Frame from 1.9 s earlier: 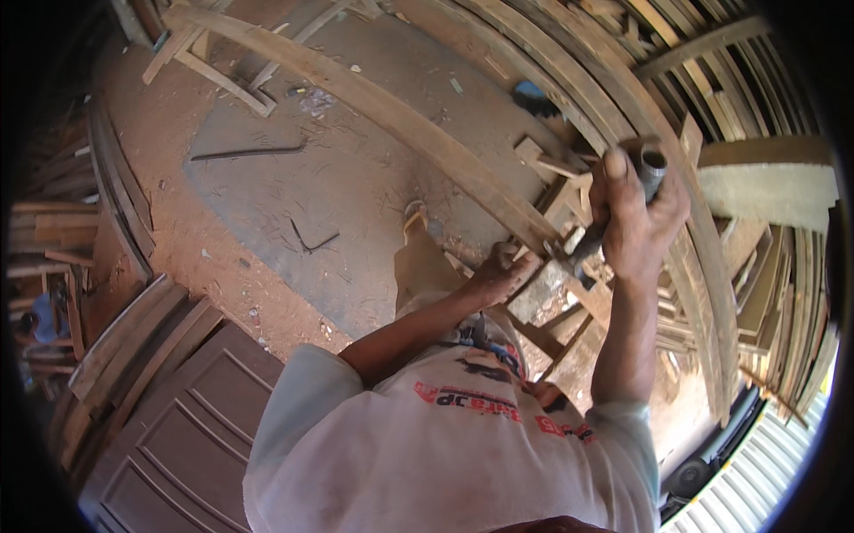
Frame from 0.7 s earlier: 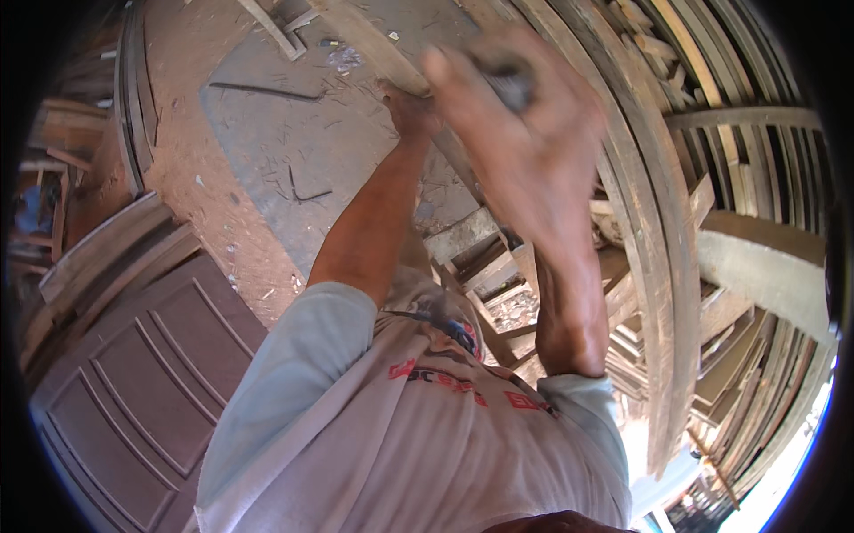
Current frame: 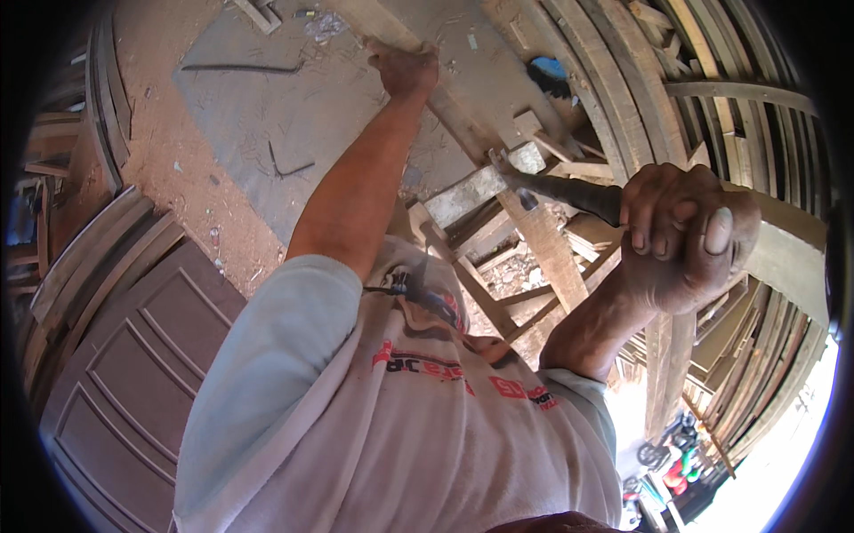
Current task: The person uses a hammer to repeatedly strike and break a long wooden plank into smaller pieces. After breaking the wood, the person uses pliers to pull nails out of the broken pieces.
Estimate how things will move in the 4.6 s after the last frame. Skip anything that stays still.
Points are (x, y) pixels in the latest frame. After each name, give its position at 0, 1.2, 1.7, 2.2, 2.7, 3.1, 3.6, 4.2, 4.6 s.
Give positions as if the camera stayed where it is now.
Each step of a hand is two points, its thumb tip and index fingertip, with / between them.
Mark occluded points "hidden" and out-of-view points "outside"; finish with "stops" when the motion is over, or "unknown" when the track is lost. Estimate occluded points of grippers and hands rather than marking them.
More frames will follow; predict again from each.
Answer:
claw hammer with dark handle: (574, 193) (693, 232) (645, 379) (628, 466) (648, 450) (619, 499) (575, 509) (580, 492) (591, 489)
long wooden plank: (434, 93) (523, 199) (523, 199) (523, 199) (523, 199) (546, 230) (524, 187) (501, 185) (503, 186)
small whitish wood block: (478, 188) (497, 197) (496, 187) (621, 110) (625, 78) stops
left hand: (439, 48)/(369, 44) (470, 183)/(463, 186) (465, 193)/(457, 186) (584, 120)/(580, 86) (591, 169)/(628, 166) (550, 280)/(557, 288) (501, 199)/(554, 183) (493, 206)/(502, 190) (492, 211)/(518, 191)
right hand: (719, 236)/(690, 233) (711, 239)/(677, 234) (640, 439)/(638, 427) (571, 461)/(573, 436) (570, 461)/(575, 433) (545, 496)/(544, 470) (535, 490)/(526, 473) (523, 500)/(529, 476) (544, 488)/(546, 464)

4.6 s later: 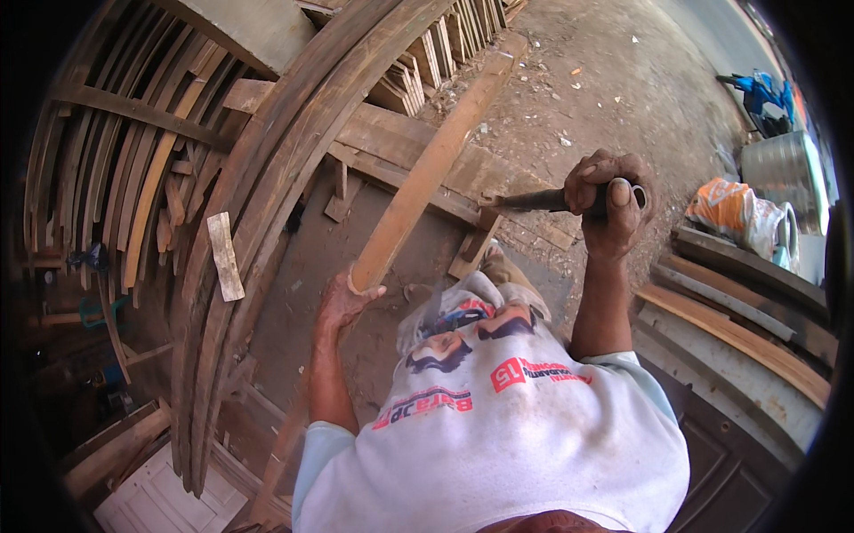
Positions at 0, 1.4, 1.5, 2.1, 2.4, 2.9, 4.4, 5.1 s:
claw hammer with dark handle: (547, 200) (230, 160) (237, 147) (283, 144) stops
long wooden plank: (376, 256) (313, 355) (305, 369) (294, 394) (309, 351) (287, 274) stops
left hand: (384, 292)/(363, 267) (303, 324)/(306, 326) (303, 320)/(307, 322) (314, 318)/(314, 320) (305, 326)/(301, 325) (419, 409)/(416, 410) (412, 480)/(413, 477) (446, 512)/(446, 509)
right hand: (622, 186)/(591, 174) (250, 167)/(250, 151) (274, 159)/(268, 150) (333, 172)/(325, 153) (387, 242)/(381, 218) (551, 402)/(557, 401) (451, 426)/(458, 419) (521, 425)/(525, 424)

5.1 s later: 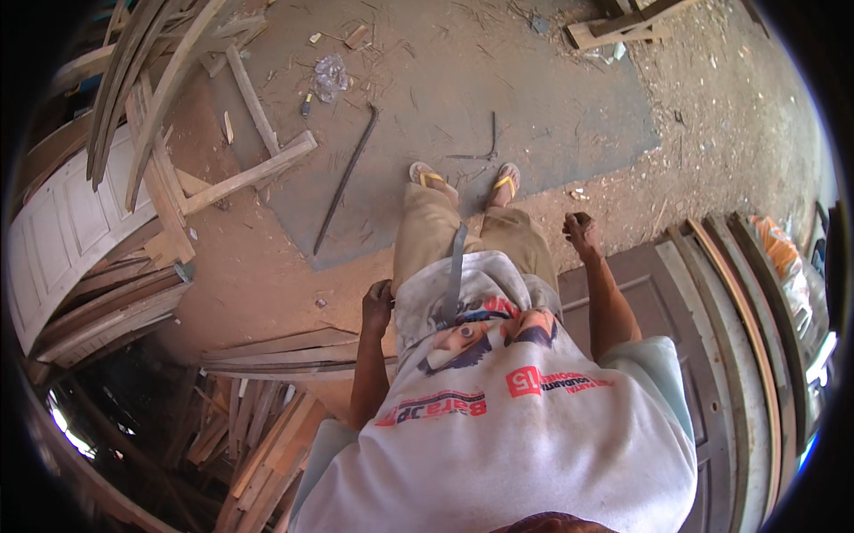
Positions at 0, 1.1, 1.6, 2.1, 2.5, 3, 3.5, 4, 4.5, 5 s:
long wooden plank: (180, 64) (180, 64) (180, 64) (180, 64) (180, 64) (180, 64) outside outside outside outside
long-handled metal pincer pliers: (487, 149) (496, 156) (464, 208) (532, 204) (519, 107) (607, 17) (682, 9) outside hidden outside
left hand: (391, 282)/(391, 281) (393, 257)/(385, 246) (436, 249)/(425, 227) (508, 227)/(513, 212) (511, 102)/(505, 96) outside outside outside outside unknown
right hand: (566, 213)/(565, 220) (498, 150)/(508, 153) (475, 205)/(475, 203) (560, 188)/(542, 169) (512, 131)/(513, 130) (592, 21)/(577, 38) (679, 13)/(665, 8) outside unknown

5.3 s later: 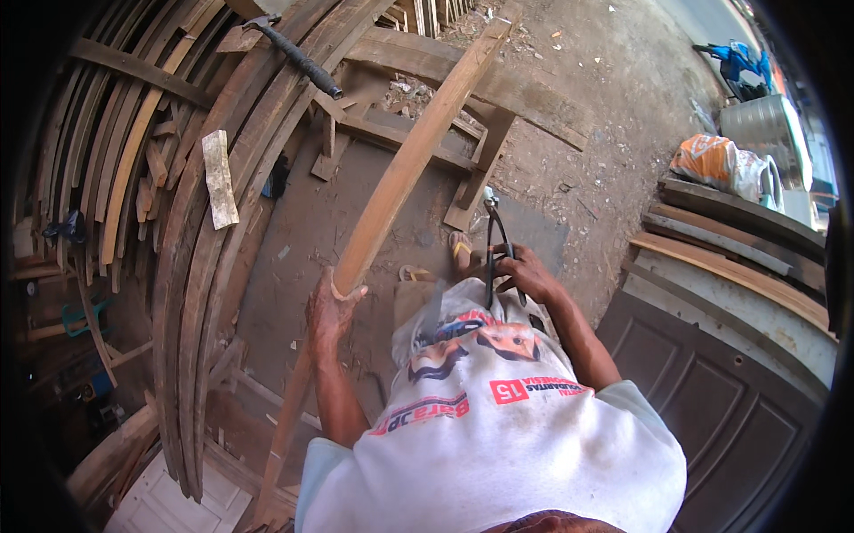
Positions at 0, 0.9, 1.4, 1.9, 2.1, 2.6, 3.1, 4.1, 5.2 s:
long wooden plank: (360, 253) (368, 225) (355, 219) (357, 229) (357, 229) (364, 222) (356, 212) (398, 218) (394, 231)
long-handled metal pincer pliers: (498, 243) (498, 167) (503, 111) (505, 107) (515, 101) (528, 98) (533, 105) (552, 108) (557, 110)
left hand: (365, 290)/(338, 275) (378, 255)/(328, 219) (377, 239)/(346, 234) (379, 239)/(348, 232) (380, 239)/(350, 234) (380, 237)/(354, 233) (371, 234)/(349, 231) (392, 263)/(366, 234) (390, 269)/(366, 242)
right hand: (497, 264)/(487, 256) (513, 187)/(496, 180) (519, 123)/(499, 125) (518, 118)/(509, 120) (523, 108)/(517, 114) (528, 97)/(505, 102) (550, 116)/(522, 105) (569, 105)/(537, 110) (567, 111)/(544, 119)

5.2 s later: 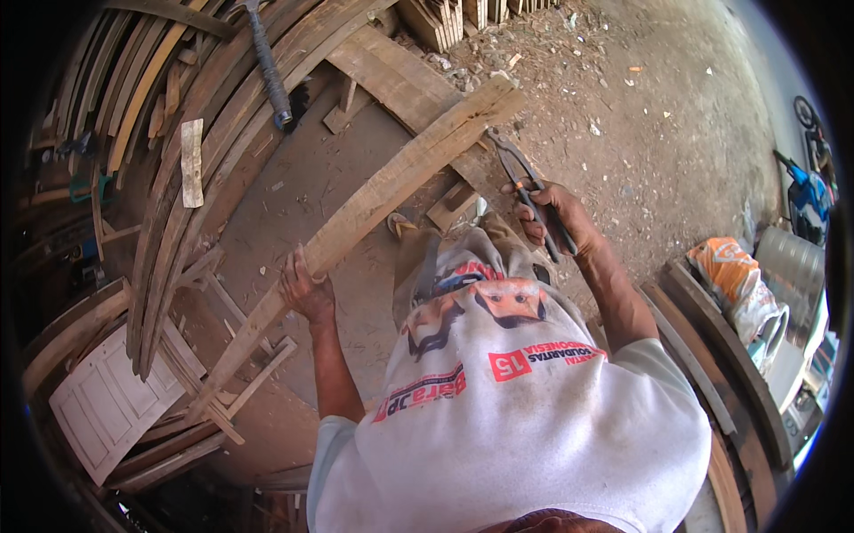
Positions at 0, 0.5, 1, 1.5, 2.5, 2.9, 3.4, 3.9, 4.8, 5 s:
long wooden plank: (340, 232) (335, 236) (326, 233) (335, 231) (329, 244) (331, 248) (336, 245) (337, 241) (296, 247) (296, 247)
long-handled metal pincer pliers: (526, 189) (526, 175) (468, 196) (494, 198) (429, 250) (426, 256) (425, 256) (440, 226) (476, 297) (459, 304)
left hand: (320, 269)/(299, 247) (324, 264)/(301, 240) (319, 261)/(301, 232) (322, 263)/(303, 233) (336, 264)/(311, 234) (340, 265)/(313, 236) (341, 269)/(314, 237) (341, 268)/(314, 238) (282, 248)/(261, 213) (223, 293)/(206, 281)
right hand: (536, 196)/(506, 192) (532, 185)/(508, 180) (471, 214)/(469, 221) (496, 208)/(486, 197) (439, 261)/(437, 256) (436, 270)/(431, 264) (431, 272)/(429, 265) (449, 234)/(460, 234) (469, 309)/(465, 299) (457, 317)/(455, 303)

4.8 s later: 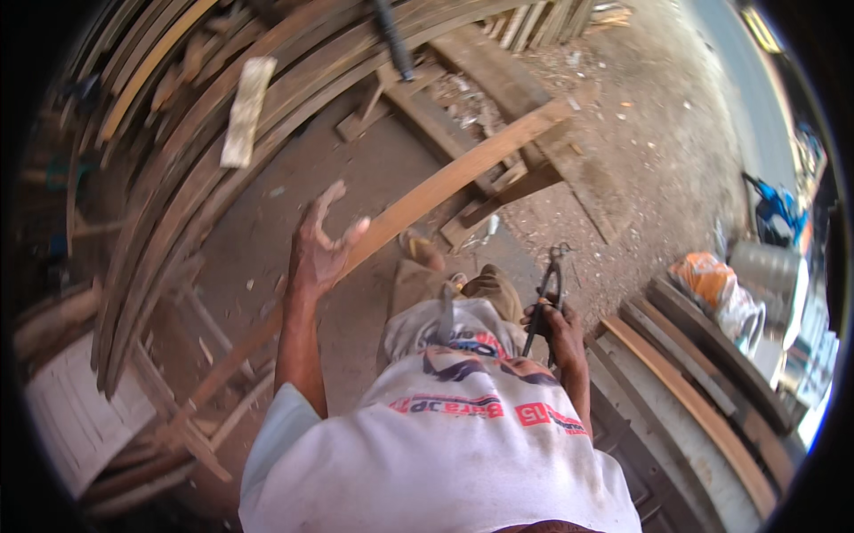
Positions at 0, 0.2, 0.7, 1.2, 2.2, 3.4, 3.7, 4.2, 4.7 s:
long wooden plank: (380, 231) (380, 231) (271, 312) (293, 318) (304, 327) (296, 278) (282, 296) (290, 306) (293, 311)
long-handled metal pincer pliers: (548, 296) (526, 306) (450, 329) (370, 354) (375, 345) (403, 325) (392, 333) (363, 342) (370, 337)
left hand: (364, 229)/(335, 187) (262, 285)/(232, 271) (254, 359)/(217, 340) (265, 361)/(247, 334) (278, 366)/(253, 343) (291, 311)/(261, 271) (251, 359)/(230, 326) (258, 359)/(237, 337) (265, 362)/(239, 339)
right hand: (544, 307)/(535, 300) (527, 318)/(520, 307) (457, 344)/(448, 328) (374, 373)/(374, 350) (381, 366)/(380, 337) (404, 335)/(403, 311) (396, 348)/(392, 320) (366, 354)/(365, 329) (370, 352)/(376, 342)

